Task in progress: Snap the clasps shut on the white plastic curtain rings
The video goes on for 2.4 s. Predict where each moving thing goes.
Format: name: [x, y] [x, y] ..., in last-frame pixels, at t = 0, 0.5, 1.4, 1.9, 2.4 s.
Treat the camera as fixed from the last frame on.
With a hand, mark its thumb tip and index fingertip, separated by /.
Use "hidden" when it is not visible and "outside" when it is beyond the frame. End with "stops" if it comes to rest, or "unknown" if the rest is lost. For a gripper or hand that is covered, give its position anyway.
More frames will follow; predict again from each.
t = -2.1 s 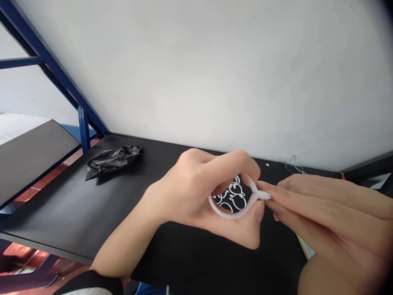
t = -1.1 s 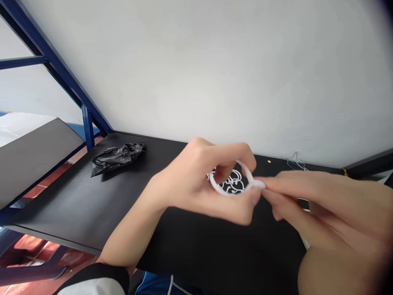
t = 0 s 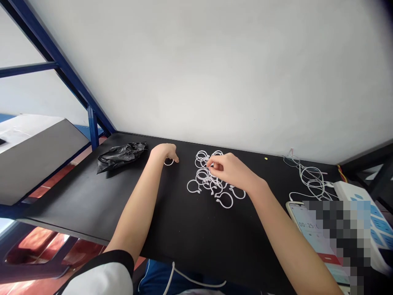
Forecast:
white plastic curtain ring: [193, 187] [192, 186] [235, 164] [231, 156] [233, 162]
left hand: [177, 160]/[174, 158] [190, 144]/[188, 141] [274, 190]/[245, 163] [269, 186]/[239, 153] [278, 190]/[244, 159]
right hand: [212, 169]/[210, 172] [200, 191]/[199, 196] [251, 180]/[251, 190] [254, 169]/[254, 167] [262, 175]/[257, 172]

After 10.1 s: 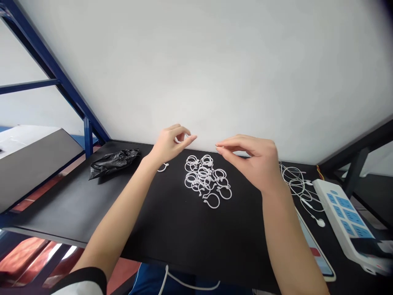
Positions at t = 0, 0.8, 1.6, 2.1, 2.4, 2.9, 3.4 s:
white plastic curtain ring: [168, 166] [162, 174] [159, 177] stops
white plastic curtain ring: [190, 182] [190, 182] [188, 187] [210, 158] [216, 164] [218, 163] [215, 169]
left hand: [195, 140]/[190, 141] [173, 174]/[168, 171] [187, 184]/[183, 189] [197, 156]/[193, 164] [199, 159]/[196, 169] [201, 156]/[198, 171] [232, 206]/[225, 155]
right hand: [220, 150]/[217, 149] [217, 156]/[216, 157] [210, 160]/[208, 163] [222, 178]/[222, 165] [235, 178]/[233, 179] [241, 168]/[244, 170] [240, 170]/[241, 169]

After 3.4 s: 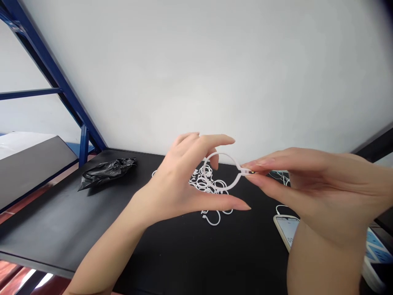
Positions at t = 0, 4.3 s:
white plastic curtain ring: [222, 171] [217, 189]
left hand: [246, 211]/[235, 151] [242, 184]/[235, 178]
right hand: [253, 169]/[258, 162] [255, 186]/[247, 186]

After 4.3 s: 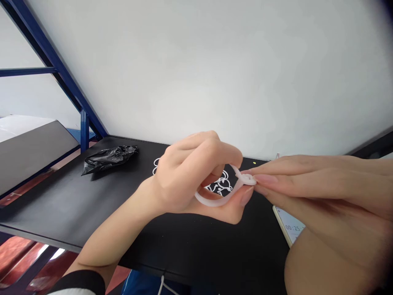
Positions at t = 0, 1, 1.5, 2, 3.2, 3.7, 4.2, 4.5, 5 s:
white plastic curtain ring: [217, 184] [222, 177] [225, 172] [222, 173] hidden hidden [167, 169] hidden hidden
white plastic curtain ring: hidden hidden hidden hidden [192, 178] [188, 175] [211, 134] [217, 158] [222, 162]
left hand: [246, 183]/[240, 178] [262, 200]/[250, 172] [236, 183]/[241, 162] [239, 184]/[244, 164] [189, 175]/[186, 170] [192, 177]/[189, 173] [210, 136]/[205, 136] [215, 165]/[204, 160] [219, 184]/[206, 168]
right hand: [260, 185]/[252, 186] [259, 187]/[256, 180] unknown

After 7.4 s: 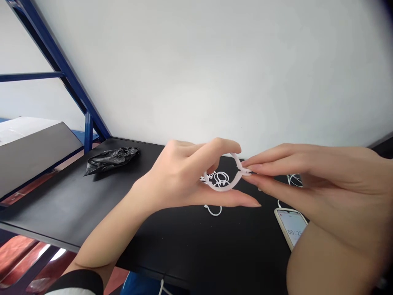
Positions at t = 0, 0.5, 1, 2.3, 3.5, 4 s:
white plastic curtain ring: [222, 171] [218, 174] [216, 175] stops
left hand: [260, 211]/[235, 160] [262, 206]/[232, 168] [267, 207]/[232, 170] [280, 214]/[235, 178] [278, 214]/[235, 178] [275, 212]/[235, 177]
right hand: [250, 169]/[255, 182] [249, 170]/[250, 186] [253, 185]/[249, 184] [256, 180]/[246, 186] [256, 187]/[245, 186] [258, 190]/[245, 186]

